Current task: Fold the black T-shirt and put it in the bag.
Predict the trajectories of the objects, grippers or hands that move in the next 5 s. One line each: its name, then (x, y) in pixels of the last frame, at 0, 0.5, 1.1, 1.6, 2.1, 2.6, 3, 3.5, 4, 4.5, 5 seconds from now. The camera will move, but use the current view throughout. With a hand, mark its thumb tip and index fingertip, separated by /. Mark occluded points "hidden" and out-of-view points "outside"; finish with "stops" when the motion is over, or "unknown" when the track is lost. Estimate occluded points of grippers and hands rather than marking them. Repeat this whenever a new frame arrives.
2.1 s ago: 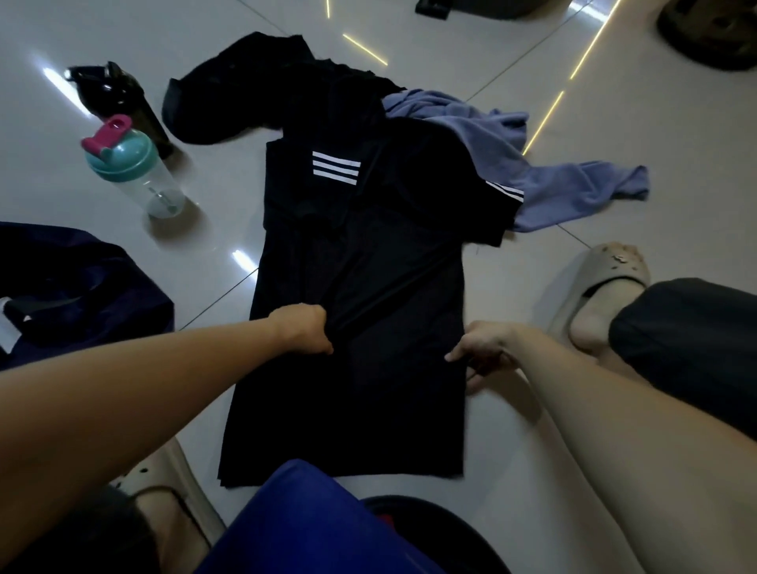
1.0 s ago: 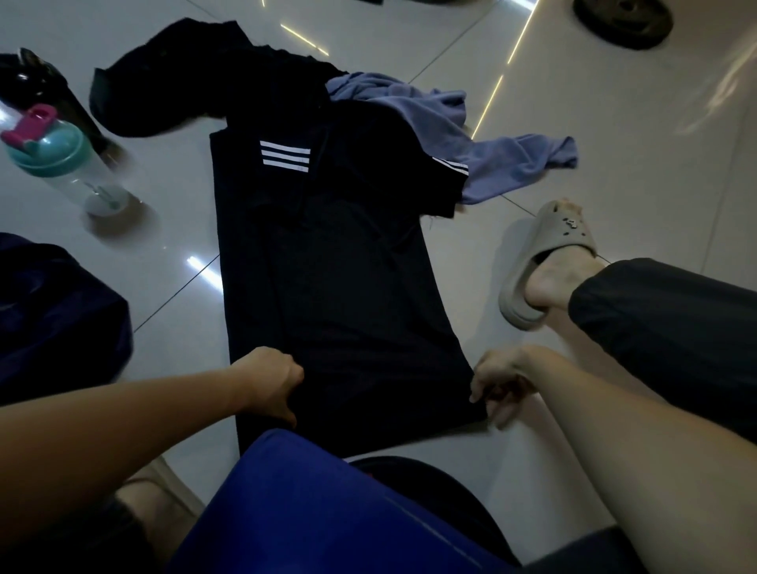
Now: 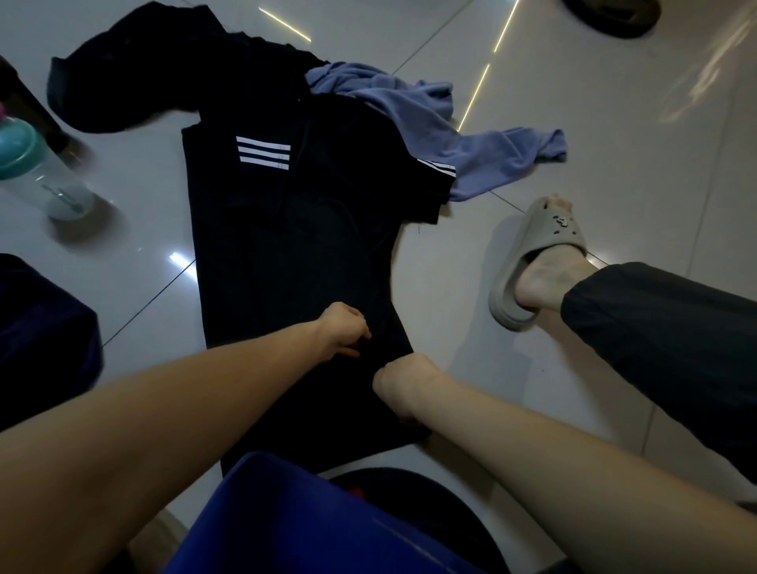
black T-shirt with white sleeve stripes: (302, 272) (303, 270) (308, 257) (310, 242) (291, 243) (292, 247) (288, 238) (283, 237) (286, 236) stops
left hand: (367, 337)/(371, 327) (360, 295)/(347, 292) (333, 238)/(322, 188) (344, 140)/(332, 151) (307, 135)/(309, 136) (317, 206)/(294, 200) (275, 151)/(270, 160) (227, 155)/(227, 147) (232, 162)/(234, 158) (229, 163)/(226, 163) (229, 163)/(232, 172)
right hand: (395, 403)/(389, 390) (439, 233)/(435, 237) (430, 166)/(441, 164) (401, 88)/(398, 86) (346, 81)/(342, 96) (333, 132)/(309, 115) (351, 102)/(353, 94) (343, 103)/(344, 96) (334, 101)/(344, 107) (337, 113)/(344, 109) (341, 89)/(335, 89)

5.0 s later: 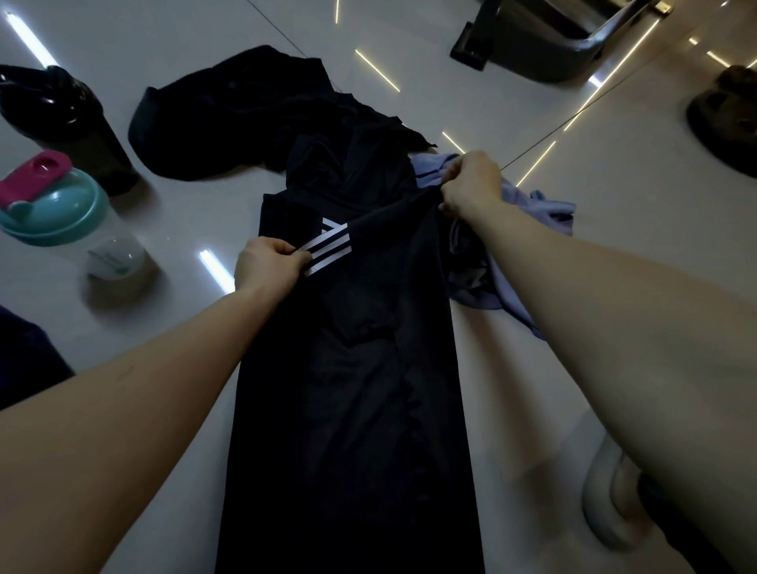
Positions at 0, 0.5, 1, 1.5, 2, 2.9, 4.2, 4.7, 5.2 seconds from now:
black T-shirt with white sleeve stripes: (351, 352) (350, 357) (354, 402) (355, 414) (357, 408) (362, 416) (368, 418) (364, 441) (360, 443)
left hand: (307, 252)/(308, 264) (299, 270)/(288, 257) (312, 404)/(296, 395) (327, 503)/(301, 487) outside outside (322, 542)/(296, 536) outside (258, 540)/(254, 526)
right hand: (454, 192)/(447, 189) (436, 225)/(429, 206) (459, 408)/(484, 409) (477, 459)/(486, 459) (475, 523)/(492, 541) outside outside outside (492, 536)/(474, 508)

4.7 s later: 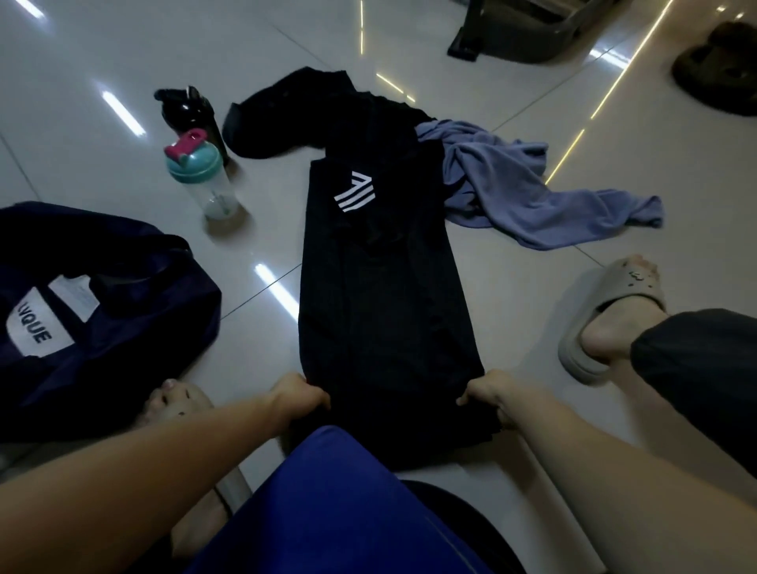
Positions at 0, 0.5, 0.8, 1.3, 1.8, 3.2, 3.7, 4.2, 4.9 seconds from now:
black T-shirt with white sleeve stripes: (384, 290) (379, 274) (379, 279) (377, 288) (373, 272) (373, 267) (374, 263) (377, 270) (380, 279)
left hand: (328, 405)/(319, 401) (321, 332)/(318, 329) (302, 345)/(309, 341) (293, 358)/(292, 359) (295, 299)/(292, 297) (298, 262)/(297, 267) (317, 271)/(292, 269) (319, 334)/(302, 337) (316, 276)/(319, 273)
right hand: (462, 405)/(468, 401) (469, 331)/(457, 319) (489, 346)/(476, 350) (479, 347)/(478, 355) (451, 303)/(453, 305) (451, 263)/(459, 275) (444, 258)/(460, 275) (449, 346)/(460, 349) (443, 283)/(447, 269)

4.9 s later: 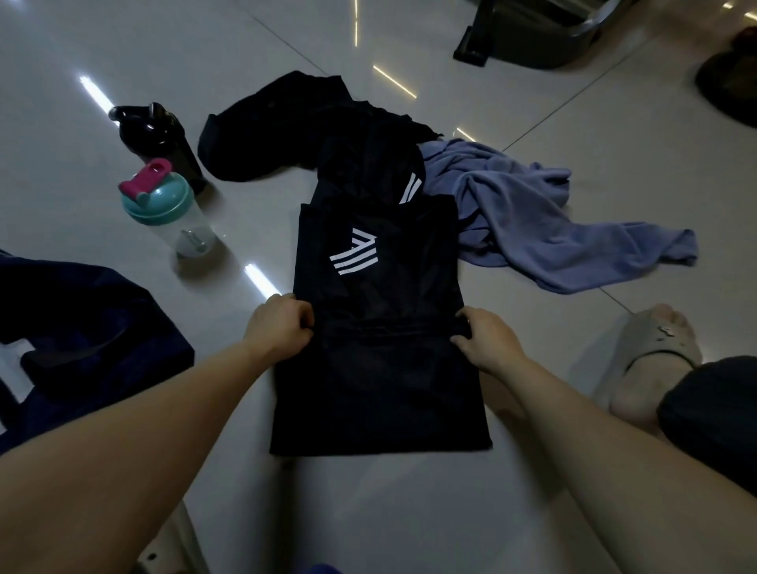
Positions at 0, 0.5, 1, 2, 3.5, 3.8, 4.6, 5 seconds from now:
black T-shirt with white sleeve stripes: (381, 329) (379, 328) (379, 328) (374, 395) (376, 350) stops
left hand: (306, 329)/(309, 325) (335, 333)/(327, 307) (341, 444)/(339, 383) (265, 431)/(272, 433) (292, 280)/(288, 285) (297, 277)/(281, 268) (343, 310)/(315, 273) (327, 328)/(300, 301)
right hand: (453, 336)/(457, 318) (442, 340)/(443, 314) (447, 440)/(443, 380) (493, 425)/(489, 437) (457, 302)/(454, 313) (467, 292)/(476, 292) (421, 312)/(445, 278) (425, 324)/(428, 288)

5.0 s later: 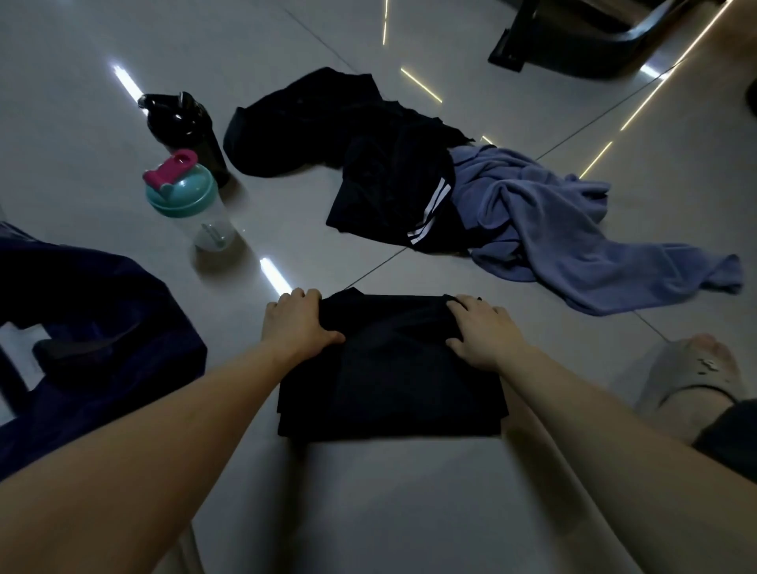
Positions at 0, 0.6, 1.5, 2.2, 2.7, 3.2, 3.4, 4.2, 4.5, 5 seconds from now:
black T-shirt with white sleeve stripes: (393, 366) (377, 371) (402, 368) (419, 359) (414, 394) (416, 389) (409, 384) (412, 375) (415, 376) (417, 368)
left hand: (344, 334)/(317, 304) (314, 333)/(303, 328) (333, 349)/(335, 349) (376, 353)/(381, 359) (333, 334)/(358, 309) (382, 343)/(380, 348) (372, 339)/(358, 351) (374, 306)/(364, 328) (385, 317)/(375, 307) (424, 365)/(414, 321)
right hand: (446, 337)/(450, 299) (375, 379)/(376, 362) (308, 433)/(370, 359) (372, 384)/(381, 360) (422, 377)/(419, 381) (436, 428)/(428, 398) (465, 413)/(467, 403) (484, 366)/(487, 383) (481, 365)/(498, 385) (430, 377)/(439, 343)

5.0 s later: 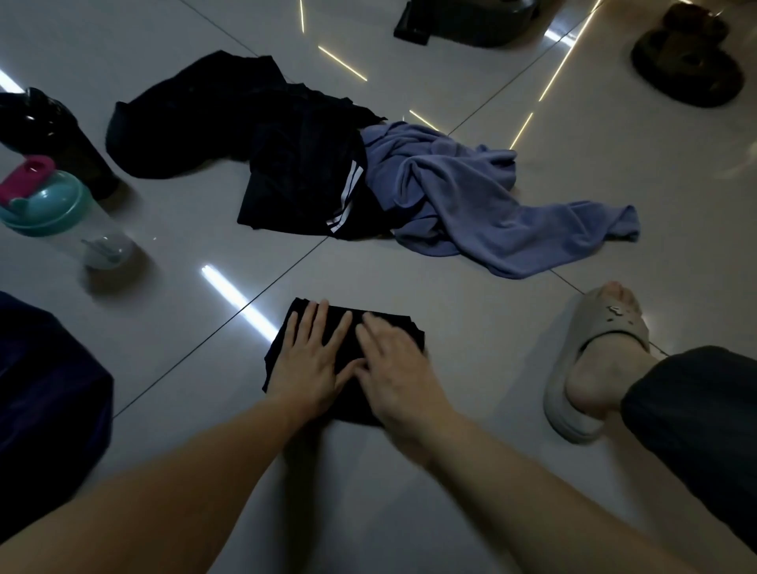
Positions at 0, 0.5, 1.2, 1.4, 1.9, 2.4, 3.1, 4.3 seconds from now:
black T-shirt with white sleeve stripes: (347, 355) (347, 355) (344, 369) (348, 369) (355, 357) (325, 307) (344, 392) (368, 368)
left hand: (356, 355)/(343, 312) (326, 348)/(290, 305) (321, 343)/(290, 341) (321, 347)/(313, 334) (350, 314)/(337, 278) (278, 298)/(287, 288) (307, 433)/(306, 393) (362, 382)/(354, 331)
right hand: (360, 366)/(368, 330) (382, 377)/(408, 331) (389, 370)/(404, 339) (389, 364)/(404, 350) (368, 317)/(359, 290) (351, 314)/(347, 315) (381, 417)/(368, 390) (381, 339)/(408, 340)

